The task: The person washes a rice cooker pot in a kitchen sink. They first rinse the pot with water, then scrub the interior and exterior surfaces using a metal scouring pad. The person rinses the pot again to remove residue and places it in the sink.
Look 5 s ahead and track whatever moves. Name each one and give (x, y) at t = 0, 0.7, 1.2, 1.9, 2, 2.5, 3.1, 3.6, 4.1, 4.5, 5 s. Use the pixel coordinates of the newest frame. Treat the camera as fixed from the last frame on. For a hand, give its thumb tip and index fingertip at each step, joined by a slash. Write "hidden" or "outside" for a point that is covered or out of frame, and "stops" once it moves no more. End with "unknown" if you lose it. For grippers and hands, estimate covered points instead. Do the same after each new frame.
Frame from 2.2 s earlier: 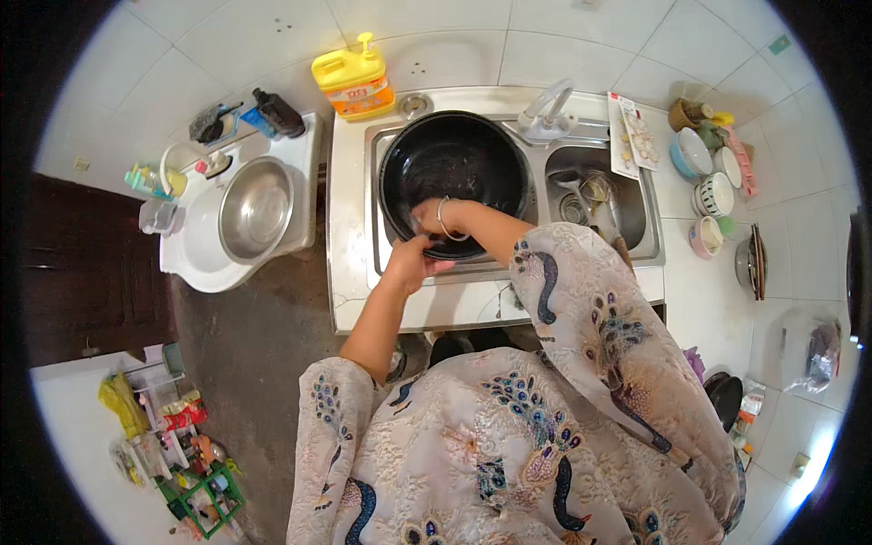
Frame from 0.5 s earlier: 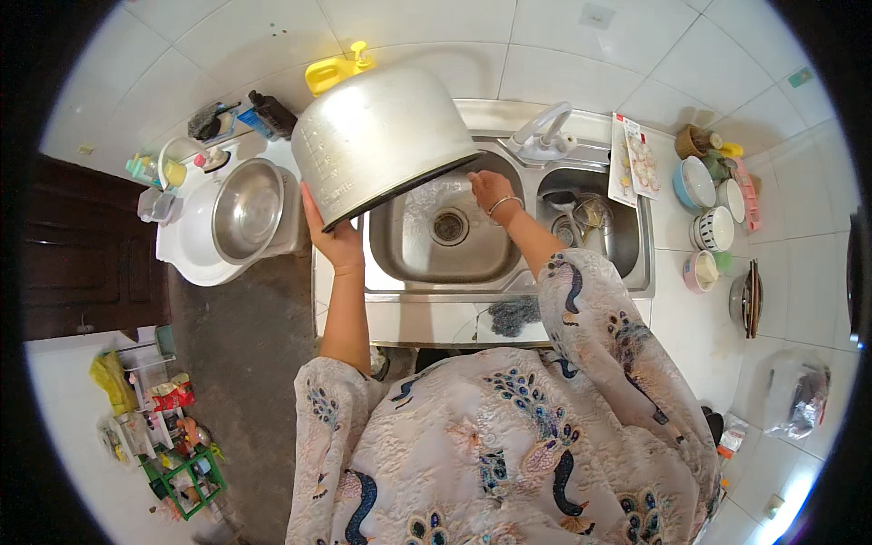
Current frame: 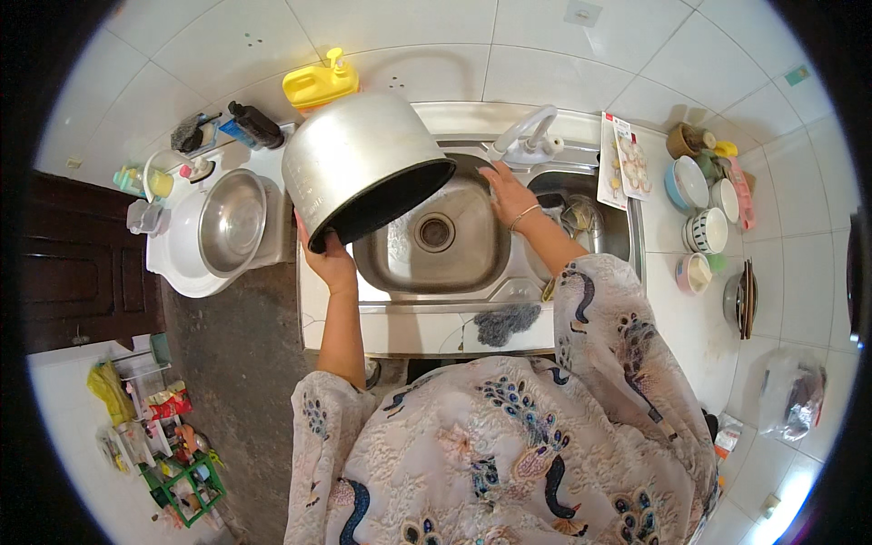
silver rice cooker pot with black interior: (367, 169) (377, 187) (368, 181) (408, 212) (422, 213) (426, 213) (408, 208) (429, 198) (458, 208) (457, 209) (437, 196)
gray dishcloth: (489, 163) (514, 174) (520, 177) (525, 177) (525, 177) (525, 177) (525, 177) (500, 178) (470, 180) (453, 174) (483, 174)
left hand: (332, 224)/(304, 209) (371, 246)/(375, 241) (348, 242)/(333, 222) (324, 255)/(304, 230) (332, 261)/(314, 236) (357, 262)/(367, 247) (352, 215)/(360, 210) (396, 190)/(405, 198) (437, 185)/(437, 201) (430, 190)/(431, 206) (396, 183)/(411, 196)
right hand: (487, 196)/(485, 175) (514, 198)/(512, 174) (502, 208)/(505, 184) (479, 243)/(477, 234) (485, 243)/(481, 238) (477, 257)/(480, 240) (503, 146)/(514, 148) (506, 155)/(515, 144) (471, 196)/(470, 182) (457, 184)/(455, 173) (487, 183)/(484, 172)

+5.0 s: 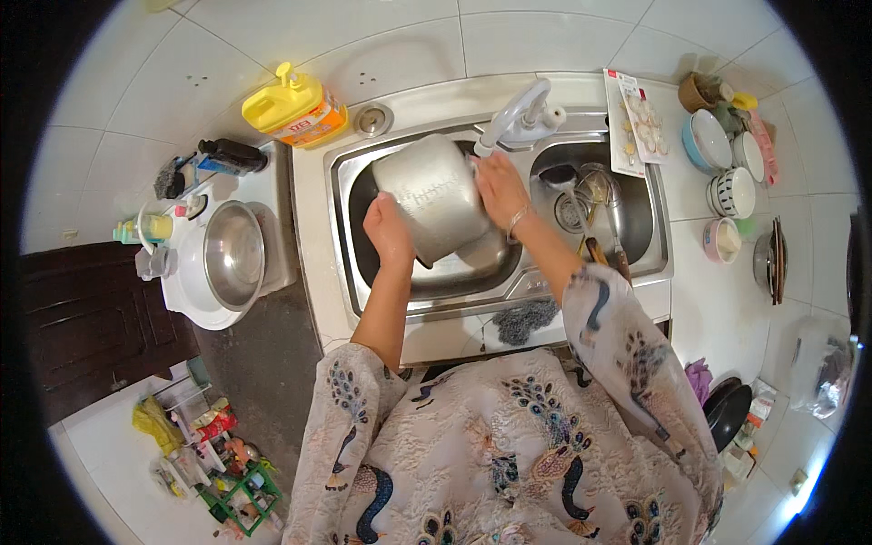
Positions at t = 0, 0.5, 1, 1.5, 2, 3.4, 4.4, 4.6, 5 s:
silver rice cooker pot with black interior: (429, 199) (450, 202) (456, 215) (454, 204) (441, 209) (449, 217) (454, 227) (455, 230) (444, 231)
gray dishcloth: (476, 166) (493, 164) (475, 181) (517, 200) (526, 197) (493, 194) (450, 184) (425, 222) (504, 185)
left hand: (383, 194)/(402, 204) (412, 188)/(426, 186) (442, 185)/(448, 192) (503, 179)/(490, 176) (471, 169)/(468, 170) (420, 222)/(422, 216) (419, 230)/(419, 226) (413, 229)/(412, 219) (393, 231)/(397, 234)
right hand: (482, 174)/(477, 162) (487, 158)/(488, 164) (483, 190)/(475, 183) (521, 185)/(521, 183) (543, 185)/(538, 182) (496, 192)/(492, 185) (457, 202)/(450, 192) (444, 229)/(432, 224) (514, 171)/(510, 168)

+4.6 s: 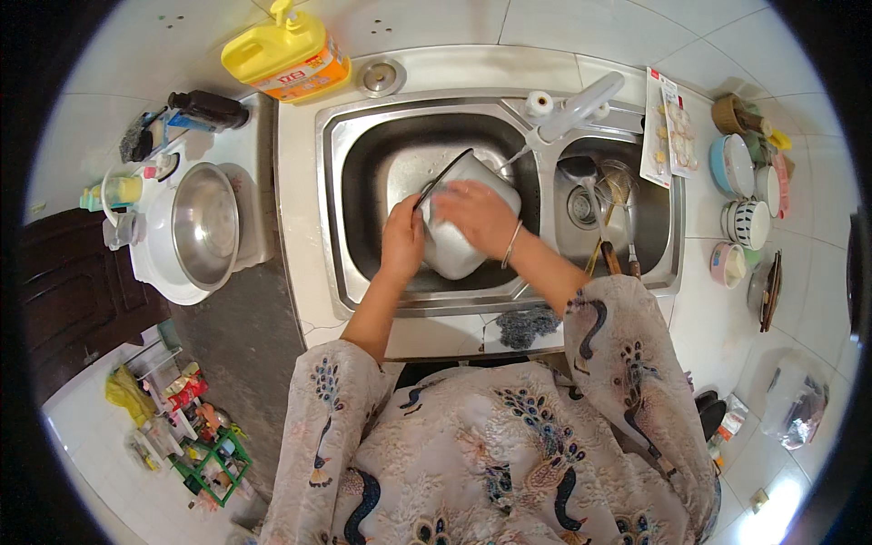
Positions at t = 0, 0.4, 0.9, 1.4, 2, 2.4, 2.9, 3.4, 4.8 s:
silver rice cooker pot with black interior: (466, 215) (452, 215) (458, 197) (457, 182) (443, 179) (444, 175) (435, 195) (447, 196) (440, 189)
steel wool scouring pad: (526, 326) (526, 326) (526, 326) (526, 326) (526, 326) (526, 326) (526, 326) (526, 326) (522, 283)
gray dishcloth: (436, 206) (526, 171) (519, 143) (424, 206) (528, 177) (488, 177) (520, 150) (465, 163) (543, 162)
left hand: (418, 210)/(417, 197) (394, 209)/(398, 212) (378, 201)/(398, 195) (387, 205)/(405, 199) (395, 200)/(404, 195) (434, 214)/(449, 204) (382, 206)/(400, 195) (375, 180)/(379, 205) (371, 208)/(386, 207)
right hand: (455, 214)/(443, 208) (539, 158)/(534, 153) (522, 151)/(516, 143) (451, 228)/(422, 213) (544, 193)/(533, 178) (494, 204)/(489, 174) (518, 144)/(504, 137) (489, 189)/(468, 167) (546, 293)/(528, 263)

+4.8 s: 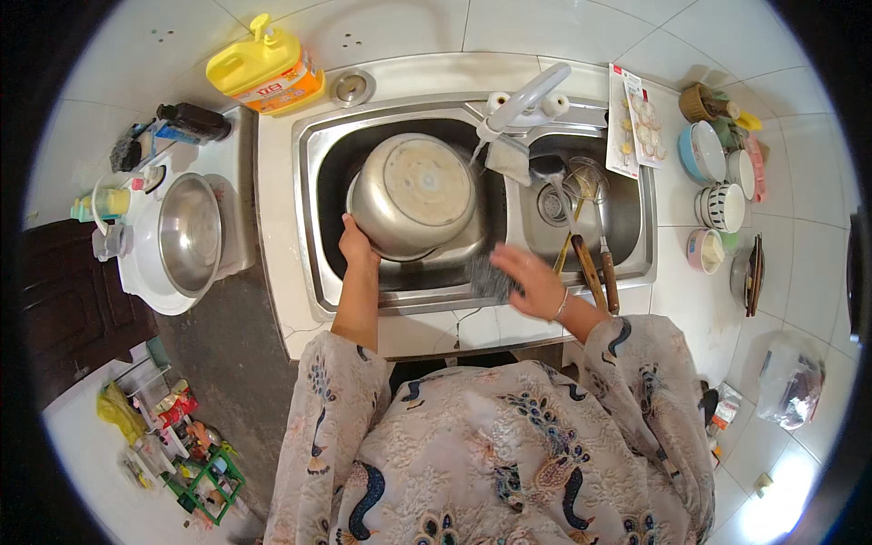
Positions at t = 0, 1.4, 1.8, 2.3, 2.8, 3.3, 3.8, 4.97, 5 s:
silver rice cooker pot with black interior: (411, 195) (418, 215) (417, 214) (417, 218) (418, 218) (411, 218) (397, 218) (406, 210) (407, 209)
steel wool scouring pad: (490, 277) (389, 205) (403, 187) (418, 186) (396, 221) (446, 176) (286, 98) (386, 137) (393, 148)
left hand: (346, 215)/(361, 214) (354, 224)/(371, 222) (352, 218)/(368, 220) (353, 224)/(367, 224) (352, 224)/(368, 225) (349, 222)/(361, 225) (335, 229)/(354, 231) (344, 218)/(362, 221) (344, 216)/(363, 220)
right hand: (517, 286)/(495, 257) (396, 233)/(394, 216) (411, 209)/(398, 195) (419, 196)/(423, 189) (403, 252)/(391, 231) (470, 159)/(442, 163) (298, 71)/(295, 69) (396, 129)/(402, 117) (409, 147)/(415, 135)

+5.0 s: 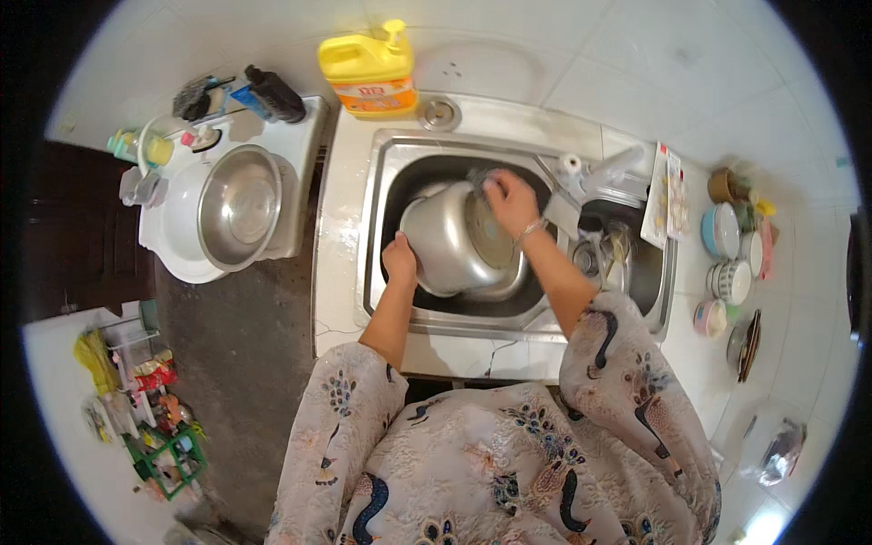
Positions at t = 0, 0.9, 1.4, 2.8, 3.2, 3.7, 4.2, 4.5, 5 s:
silver rice cooker pot with black interior: (459, 238) (445, 238) (445, 245) (491, 243) (490, 251) (488, 254) (491, 253) (489, 254) (465, 262)
steel wool scouring pad: (482, 181) (493, 204) (448, 241) (474, 240) (475, 244) (500, 211) (516, 227) (518, 232) (496, 232)
left hand: (399, 231)/(415, 239) (386, 229)/(400, 241) (384, 238)/(398, 245) (453, 234)/(453, 249) (448, 235)/(445, 247) (447, 236)/(445, 252) (455, 236)/(451, 251) (449, 239)/(445, 253) (434, 220)/(424, 241)
right hand: (486, 184)/(491, 174) (497, 213)/(497, 210) (451, 262)/(445, 250) (476, 265)/(467, 257) (475, 269)/(466, 258) (497, 216)/(497, 210) (519, 236)/(518, 228) (517, 236)/(517, 229) (496, 241)/(494, 228)

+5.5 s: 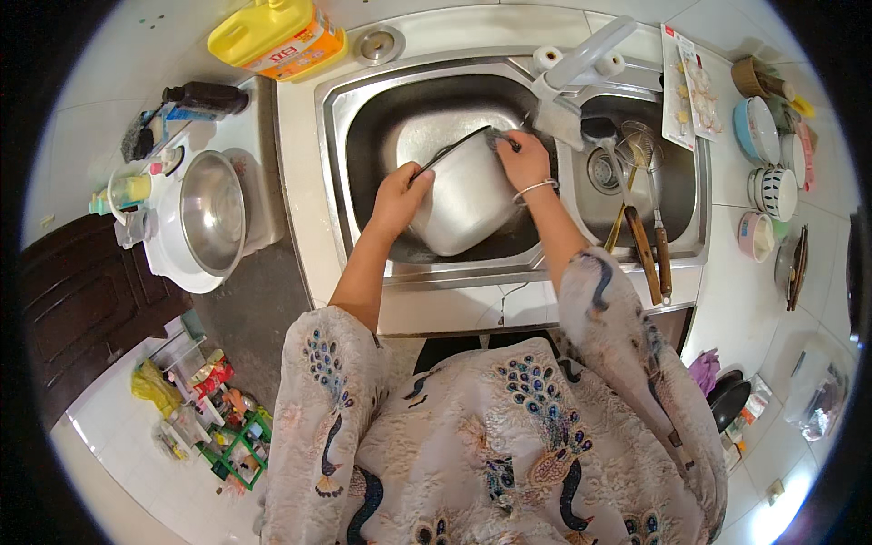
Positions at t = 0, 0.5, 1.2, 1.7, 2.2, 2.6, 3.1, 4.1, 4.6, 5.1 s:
silver rice cooker pot with black interior: (461, 192) (461, 191) (447, 174) (447, 165) (447, 166) (449, 162) (448, 159) (452, 167) (449, 159) (449, 154)
steel wool scouring pad: (500, 140) (494, 151) (474, 155) (467, 153) (423, 171) (426, 150) (435, 195) (449, 152) (423, 160) (418, 158)
left hand: (427, 174)/(422, 187) (425, 174)/(417, 195) (402, 148)/(403, 172) (400, 170)/(389, 147) (396, 172)/(402, 186) (399, 170)/(402, 186) (399, 173)/(403, 189) (410, 147)/(406, 153) (392, 162)/(401, 179) (390, 157)/(397, 176)
right hand: (498, 144)/(500, 137) (501, 163)/(494, 159) (484, 176)/(474, 163) (475, 173)/(467, 159) (432, 184)/(425, 178) (427, 164)/(420, 152) (446, 215)/(434, 207) (455, 174)/(448, 153) (423, 184)/(413, 174) (421, 174)/(413, 167)

